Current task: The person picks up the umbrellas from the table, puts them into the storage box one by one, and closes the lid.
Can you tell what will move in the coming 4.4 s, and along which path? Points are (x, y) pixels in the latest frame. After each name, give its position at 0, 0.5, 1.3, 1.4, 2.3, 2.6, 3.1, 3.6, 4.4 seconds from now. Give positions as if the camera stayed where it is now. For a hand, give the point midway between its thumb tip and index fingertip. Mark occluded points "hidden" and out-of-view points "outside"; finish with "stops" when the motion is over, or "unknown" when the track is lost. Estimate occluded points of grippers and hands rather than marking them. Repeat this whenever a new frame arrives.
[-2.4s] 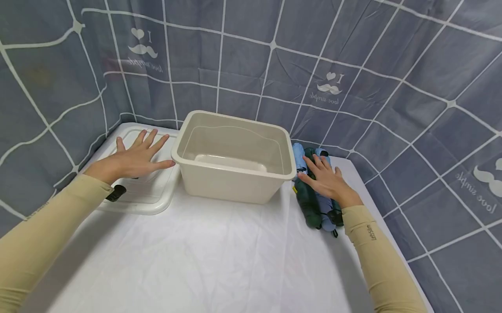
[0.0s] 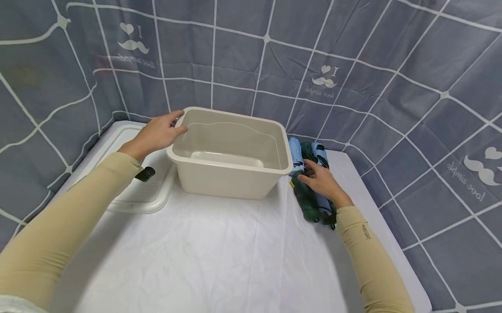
dark green folded umbrella with yellow tag: (305, 197) (305, 197) (305, 197) (305, 197) (299, 196) (298, 196) (295, 195) (294, 196) (295, 190)
right hand: (299, 168) (297, 171) (298, 180) (297, 181) (292, 177) (291, 177) (289, 177) (289, 177) (294, 172)

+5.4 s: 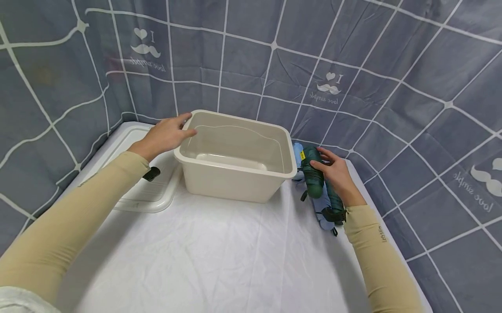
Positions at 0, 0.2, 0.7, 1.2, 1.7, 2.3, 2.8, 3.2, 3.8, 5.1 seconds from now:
dark green folded umbrella with yellow tag: (312, 171) (317, 164) (316, 147) (302, 131) (282, 124) (252, 125) (229, 133) (221, 139) (212, 147) (203, 155)
right hand: (313, 154) (318, 145) (317, 127) (300, 111) (279, 105) (245, 108) (219, 117) (210, 125) (202, 139) (193, 146)

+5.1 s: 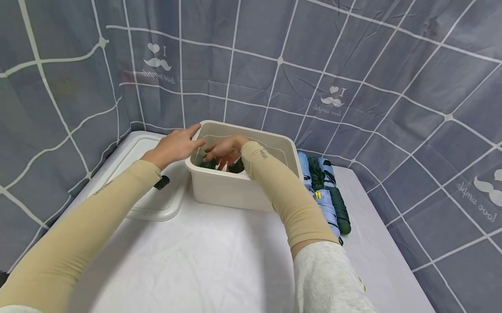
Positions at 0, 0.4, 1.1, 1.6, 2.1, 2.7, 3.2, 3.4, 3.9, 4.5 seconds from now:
right hand: (201, 155) (202, 154) (213, 145) (228, 141) (250, 141) (281, 142) (301, 147) (307, 151) (320, 160) (328, 178)

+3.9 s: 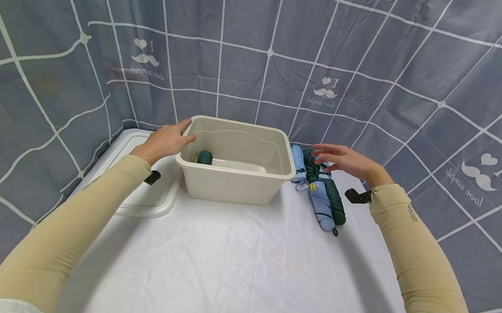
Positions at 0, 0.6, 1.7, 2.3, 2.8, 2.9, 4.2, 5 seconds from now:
light blue folded umbrella with yellow tag: (322, 205) (322, 205) (322, 205) (318, 204) (315, 203) (316, 204) (314, 202) (321, 193)
right hand: (313, 152) (321, 170) (320, 195) (319, 194) (316, 195) (315, 195) (313, 194) (322, 185)

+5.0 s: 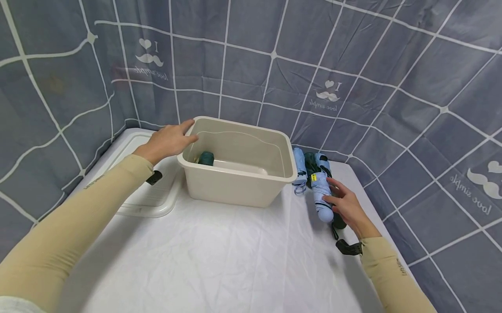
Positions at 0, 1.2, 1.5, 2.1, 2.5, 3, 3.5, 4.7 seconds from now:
light blue folded umbrella with yellow tag: (322, 197) (309, 143) (295, 135) (261, 136) (242, 146) (231, 155) (223, 161) (218, 162)
right hand: (323, 187) (309, 131) (295, 123) (258, 125) (237, 137) (224, 148) (216, 159) (213, 157)

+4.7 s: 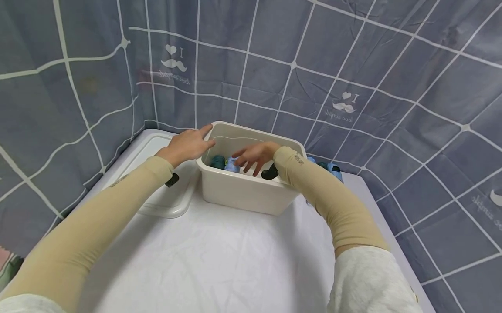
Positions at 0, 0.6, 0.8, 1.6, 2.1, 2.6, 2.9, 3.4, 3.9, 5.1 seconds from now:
right hand: (230, 161) (255, 154) (263, 155) (307, 162) (331, 168) (350, 178) (354, 187) (356, 198) (354, 203) (349, 208)

